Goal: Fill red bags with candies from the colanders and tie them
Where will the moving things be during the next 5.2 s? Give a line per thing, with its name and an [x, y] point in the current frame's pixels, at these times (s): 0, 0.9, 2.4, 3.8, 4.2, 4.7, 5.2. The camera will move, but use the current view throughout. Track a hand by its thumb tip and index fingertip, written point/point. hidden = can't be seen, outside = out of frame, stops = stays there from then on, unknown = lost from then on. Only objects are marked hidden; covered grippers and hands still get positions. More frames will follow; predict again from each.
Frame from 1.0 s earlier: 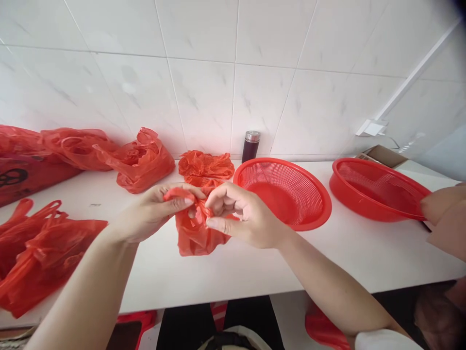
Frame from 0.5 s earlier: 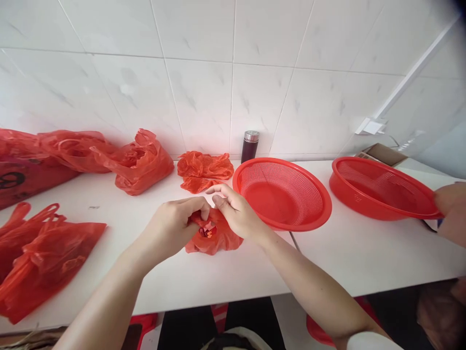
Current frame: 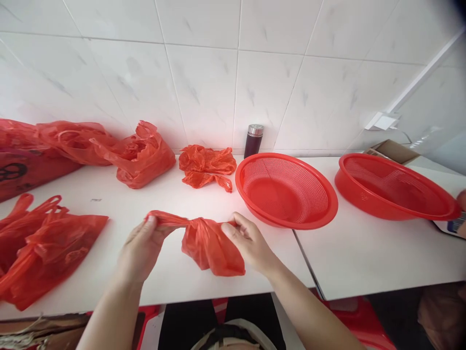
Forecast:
red plastic bag with candies: [212, 245] [220, 252] [212, 246] [198, 256] [99, 237] stops
red plastic colander: [395, 188] [395, 188] [395, 188] [395, 188] [395, 188] [395, 188] [375, 173]
left hand: [158, 216]/[175, 221] [206, 225]/[198, 244] [186, 208]/[190, 221] [187, 245]/[190, 244] [52, 246]/[39, 237] [144, 233]/[133, 228] [214, 236]/[213, 226]
right hand: [227, 225]/[235, 236] [247, 233]/[250, 229] [246, 243]/[252, 252] [244, 234]/[246, 218] [239, 251]/[239, 238] [337, 214]/[339, 207] [357, 190]/[366, 188]

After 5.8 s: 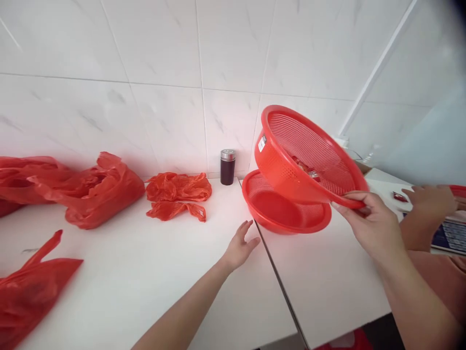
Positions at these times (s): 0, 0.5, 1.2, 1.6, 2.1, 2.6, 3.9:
red plastic colander: [284, 207] [298, 206] stops
red plastic colander: [309, 158] [235, 230] [245, 213] stops
red plastic bag: [175, 210] [176, 236] [180, 301] [180, 292] [193, 302] [184, 308] [199, 305]
right hand: [337, 204]/[344, 199] [282, 257]/[281, 254] [208, 316]/[204, 289] [229, 291]/[222, 288] [214, 313]/[199, 314] [219, 315]/[213, 278] [217, 322]/[204, 286]

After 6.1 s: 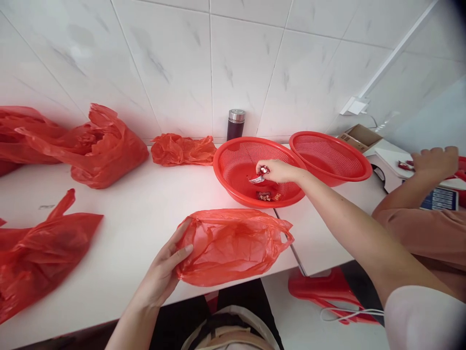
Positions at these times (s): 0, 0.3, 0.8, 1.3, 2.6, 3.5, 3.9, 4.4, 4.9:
red plastic bag: [233, 246] [232, 244] [226, 239] [229, 239] [222, 238] stops
red candy packet with yellow print: [258, 178] [227, 214] [239, 230] stops
small dark red candy packet: [265, 170] [255, 201] [251, 219] [213, 247] stops
dark red candy packet with white label: [264, 196] [264, 196] [264, 196] [264, 196] [211, 227] stops
left hand: [192, 240]/[193, 218] [197, 237]/[194, 215] [199, 239]/[190, 212] [183, 243]/[173, 219] [179, 239]/[177, 228] [173, 242]/[170, 230] stops
right hand: [268, 176]/[259, 174] [250, 209]/[241, 203] [246, 228]/[234, 219] [258, 192]/[252, 180] [221, 238]/[218, 233] [219, 227]/[217, 235] [220, 240]/[215, 232] [217, 233]/[214, 235] [257, 181]/[252, 170]

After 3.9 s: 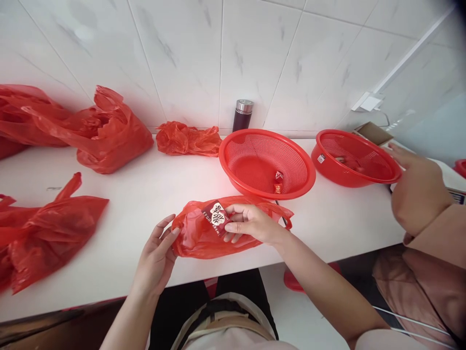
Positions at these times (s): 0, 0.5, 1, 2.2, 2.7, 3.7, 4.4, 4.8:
red plastic bag: [224, 229] [224, 229] [226, 227] [216, 230] [215, 231] [218, 237] outside [144, 338]
left hand: [179, 228]/[175, 217] [178, 228]/[174, 217] [181, 229]/[175, 214] [175, 233]/[175, 232] [178, 229]/[177, 229] [160, 247]/[162, 245] unknown
right hand: [225, 228]/[219, 220] [222, 222]/[218, 224] [263, 174]/[258, 162] [237, 205]/[231, 191] [262, 204]/[257, 202] [285, 223]/[284, 227] [305, 193]/[316, 139] unknown

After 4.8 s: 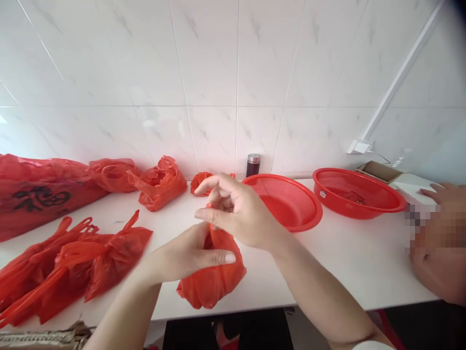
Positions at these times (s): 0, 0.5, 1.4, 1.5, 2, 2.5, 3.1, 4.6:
red plastic bag: [211, 267] [206, 243] [217, 255] [216, 252] [217, 256] [221, 250] [208, 247] [128, 263]
left hand: [226, 247]/[230, 224] [210, 206]/[214, 220] [201, 235]/[211, 229] [191, 240]/[200, 238] [203, 235]/[207, 240] [206, 231]/[204, 243] [169, 241]/[172, 250] [137, 260]/[120, 244]
right hand: [202, 212]/[202, 195] [216, 220]/[217, 218] [234, 223]/[237, 236] [244, 222]/[242, 234] [231, 230]/[230, 238] [234, 227]/[235, 234] [242, 223]/[239, 231] [235, 230]/[235, 237]

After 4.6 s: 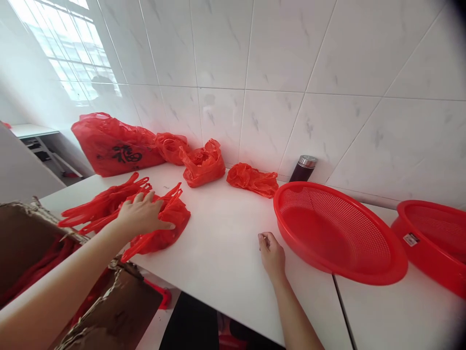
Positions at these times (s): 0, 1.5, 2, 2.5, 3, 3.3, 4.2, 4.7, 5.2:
red plastic colander: [437, 243] hidden outside [325, 246] [389, 256] stops
red plastic bag: [162, 226] [171, 210] stops
red plastic bag: hidden hidden hidden [248, 175] [250, 174] [254, 162] [241, 187] [252, 176] [252, 176]
red plastic bag: hidden hidden hidden hidden hidden [294, 189] [294, 189] [291, 189] [266, 227]
left hand: [168, 225]/[159, 207] [257, 222]/[254, 220] [317, 223]/[314, 219] [250, 198]/[250, 190] [260, 179]/[258, 175] [251, 162]/[251, 163] [253, 207]/[257, 200] [244, 209]/[245, 199] [242, 207]/[245, 206]

